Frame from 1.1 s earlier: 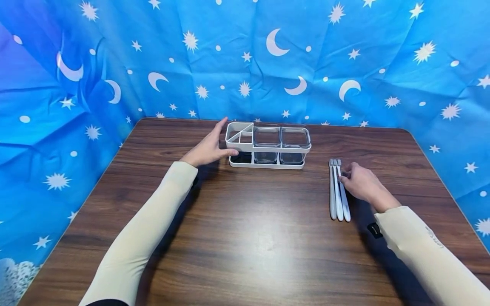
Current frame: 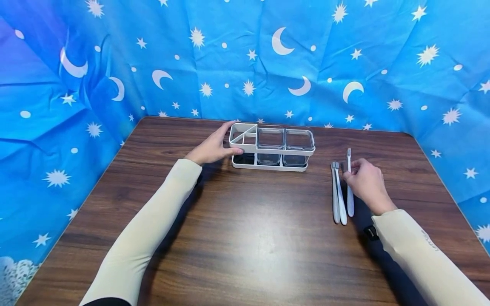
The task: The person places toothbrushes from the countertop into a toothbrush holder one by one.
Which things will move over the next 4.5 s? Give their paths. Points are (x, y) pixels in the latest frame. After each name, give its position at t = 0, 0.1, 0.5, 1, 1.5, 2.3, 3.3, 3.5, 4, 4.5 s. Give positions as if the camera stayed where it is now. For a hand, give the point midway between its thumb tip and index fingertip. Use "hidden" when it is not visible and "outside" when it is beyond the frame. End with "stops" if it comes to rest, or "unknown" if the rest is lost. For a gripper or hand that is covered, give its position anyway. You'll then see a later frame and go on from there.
white toothbrush: (350, 184) (349, 176) (331, 149) (312, 139) (298, 127) (255, 120) (244, 140) stops
right hand: (348, 170) (348, 163) (330, 137) (310, 129) (296, 119) (252, 114) (240, 135) stops

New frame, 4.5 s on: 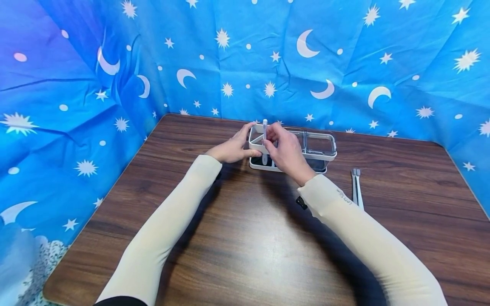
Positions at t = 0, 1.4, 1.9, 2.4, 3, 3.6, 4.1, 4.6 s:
white toothbrush: (359, 197) (359, 197) (359, 197) (359, 197) (366, 200) (375, 197) (384, 178) (378, 154)
right hand: (261, 138) (356, 136) (369, 155) (363, 176) (359, 183) (368, 181) (382, 160) (380, 142)

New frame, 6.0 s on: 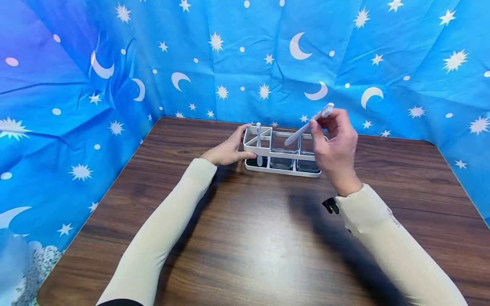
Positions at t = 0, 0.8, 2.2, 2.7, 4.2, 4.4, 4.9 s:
white toothbrush: (308, 126) (270, 132) (269, 144) stops
right hand: (313, 117) (270, 127) (273, 140) (301, 140) (345, 162) (348, 168) (349, 179)

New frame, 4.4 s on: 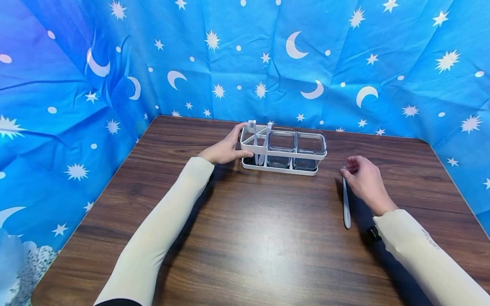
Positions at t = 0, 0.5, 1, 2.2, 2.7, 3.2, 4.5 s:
gray toothbrush: (345, 198) (345, 198) (345, 198) (356, 181) (351, 153) (329, 135) (264, 136)
right hand: (344, 166) (345, 177) (343, 180) (353, 166) (350, 143) (331, 126) (264, 128)

